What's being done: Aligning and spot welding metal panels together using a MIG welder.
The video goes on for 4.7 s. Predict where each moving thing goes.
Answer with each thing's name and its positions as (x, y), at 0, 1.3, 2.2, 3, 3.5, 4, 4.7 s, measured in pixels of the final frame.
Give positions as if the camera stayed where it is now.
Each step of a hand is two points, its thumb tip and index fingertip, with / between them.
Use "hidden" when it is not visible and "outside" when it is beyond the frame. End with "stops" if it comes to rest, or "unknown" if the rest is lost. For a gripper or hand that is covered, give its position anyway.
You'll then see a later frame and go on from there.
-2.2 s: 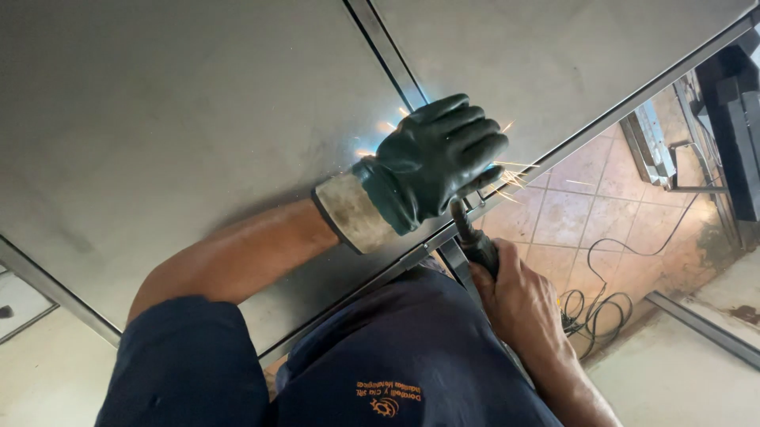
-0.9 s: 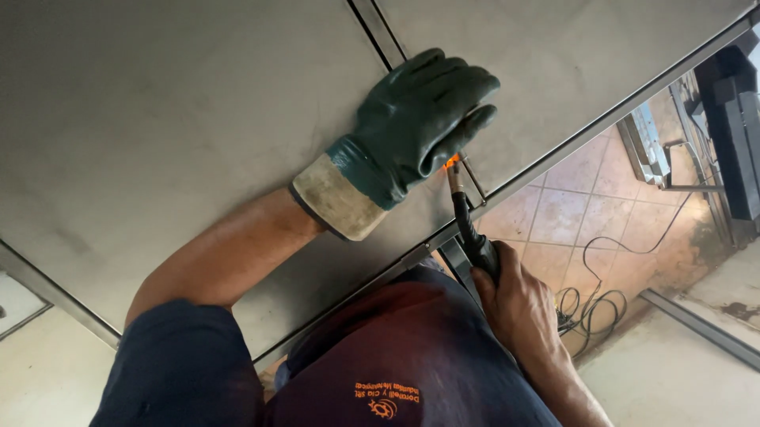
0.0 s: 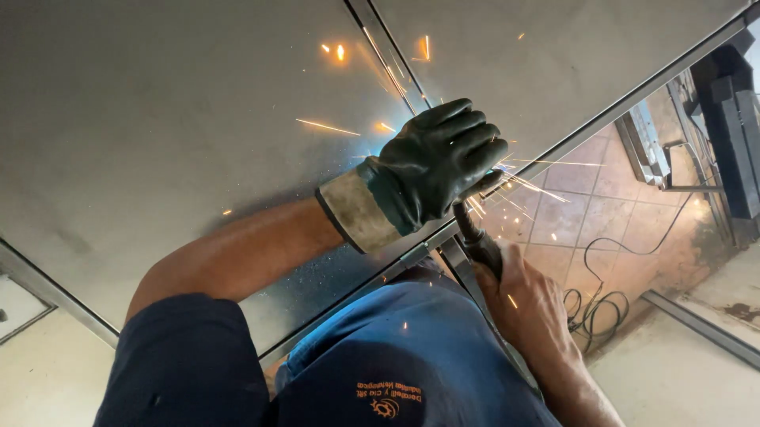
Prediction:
left hand: (506, 166)/(492, 151) (508, 180)/(498, 160) (493, 104)/(496, 81) (478, 159)/(498, 146) (493, 109)/(497, 91) (468, 123)/(479, 98) (513, 182)/(511, 157)
right hand: (478, 267)/(495, 257) (479, 269)/(496, 259) (483, 278)/(496, 250) (479, 270)/(498, 262) (487, 280)/(500, 255) (487, 281)/(500, 256) (482, 268)/(496, 248)

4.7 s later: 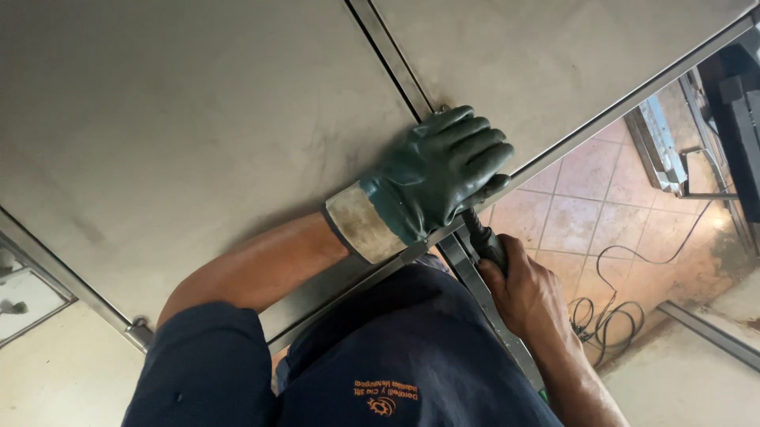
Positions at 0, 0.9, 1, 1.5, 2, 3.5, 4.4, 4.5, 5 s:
black MIG welding torch: (486, 242) (563, 270) (584, 299) (609, 371) (426, 420) (261, 338) (262, 338) (265, 339) (265, 345)
left hand: (511, 175)/(508, 150) (484, 111)/(489, 88) (469, 126)/(475, 102) (419, 372)/(429, 350) outside (66, 375)/(53, 341) (138, 367)/(131, 342) (120, 362)/(119, 336) (22, 344)/(1, 329)
right hand: (483, 265)/(498, 245) (560, 292)/(563, 281) (582, 320)/(584, 314) (605, 393)/(602, 374) outside/(427, 411) (266, 338)/(272, 360) (263, 342)/(281, 372) (264, 344)/(287, 376) (272, 350)/(272, 371)

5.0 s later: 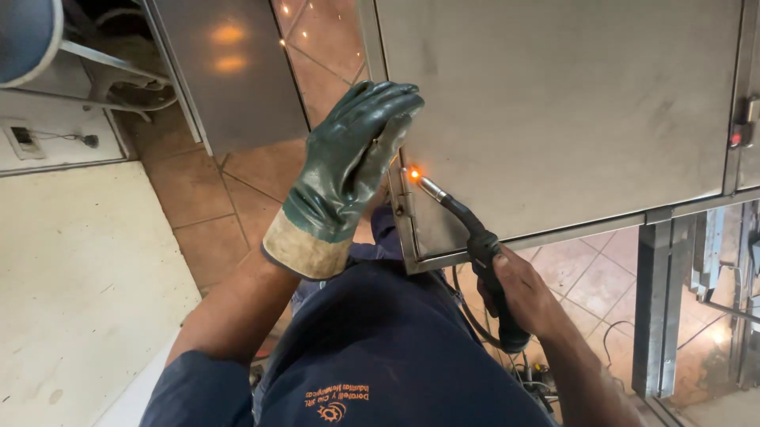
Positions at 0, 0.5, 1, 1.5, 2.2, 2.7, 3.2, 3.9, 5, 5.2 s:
left hand: (414, 125)/(421, 99) (495, 205)/(483, 183) (488, 203)/(479, 182) (428, 132)/(437, 105) (497, 204)/(481, 181) (443, 144)/(449, 122) (472, 169)/(468, 152) (488, 194)/(479, 175) (492, 209)/(479, 187) (492, 212)/(479, 186)
right hand: (498, 253)/(475, 276) (499, 249)/(480, 285) (485, 259)/(475, 301) (498, 256)/(474, 283) (492, 257)/(477, 295) (499, 265)/(473, 286) (500, 259)/(472, 288) (499, 260)/(474, 289) (503, 261)/(484, 299) (498, 262)/(482, 297)

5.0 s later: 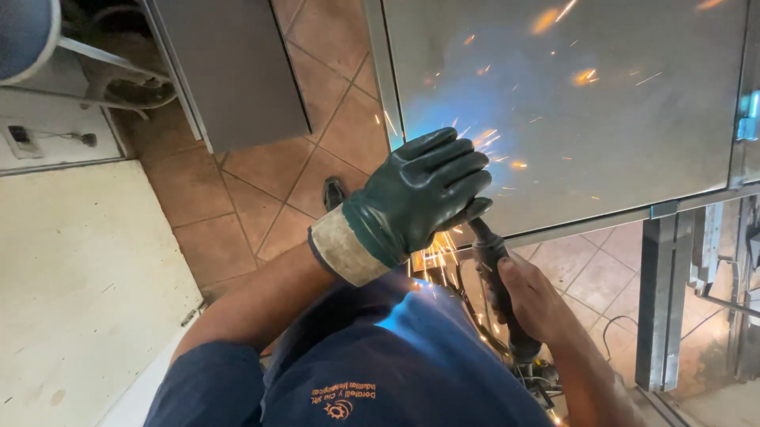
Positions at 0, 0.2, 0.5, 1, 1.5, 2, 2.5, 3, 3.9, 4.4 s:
black MIG welding torch: (490, 253) (490, 252) (492, 254) (489, 253) (487, 254) (494, 272) (474, 289) (417, 313) (390, 294) (395, 295)
left hand: (502, 203)/(488, 180) (501, 205)/(488, 180) (453, 146)/(457, 124) (463, 158)/(463, 141) (504, 208)/(490, 188) (402, 175)/(428, 134) (408, 157)/(433, 145) (392, 138)/(414, 128) (365, 127)/(419, 124) (438, 255)/(453, 228)
right hand: (509, 256)/(490, 294) (505, 257)/(488, 292) (511, 261)/(482, 285) (511, 259)/(477, 276) (502, 258)/(480, 292) (507, 277)/(475, 273) (482, 308)/(465, 309) (409, 328)/(419, 310) (377, 313)/(399, 300) (379, 312)/(407, 307)

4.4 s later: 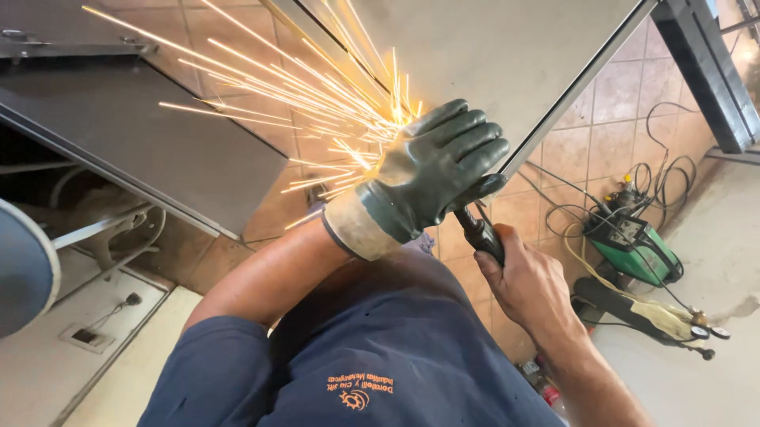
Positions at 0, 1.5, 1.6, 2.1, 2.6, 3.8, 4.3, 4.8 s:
left hand: (511, 176)/(507, 143) (464, 112)/(469, 87) (480, 127)/(482, 103) (511, 170)/(509, 142) (492, 142)/(490, 112) (524, 166)/(513, 141) (517, 160)/(508, 134) (455, 99)/(461, 77)

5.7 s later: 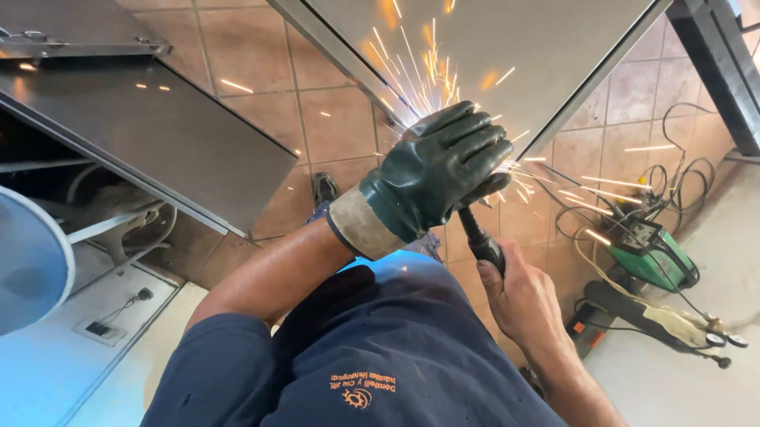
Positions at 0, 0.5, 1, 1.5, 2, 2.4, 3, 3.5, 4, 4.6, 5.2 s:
left hand: (521, 173)/(510, 145) (510, 160)/(497, 131) (476, 113)/(482, 88) (517, 176)/(512, 148) (523, 177)/(514, 150) (473, 113)/(475, 93) (514, 175)/(511, 147) (523, 190)/(512, 160) (501, 144)/(495, 117) (503, 152)/(502, 127) (527, 191)/(518, 160)
right hand: (482, 263)/(490, 245) (485, 267)/(496, 243) (488, 268)/(496, 247) (485, 266)/(498, 248) (487, 267)/(510, 247) (495, 276)/(502, 252) (490, 269)/(500, 252) (482, 268)/(497, 254) (491, 272)/(504, 249) (491, 268)/(499, 250) (483, 267)/(502, 256)

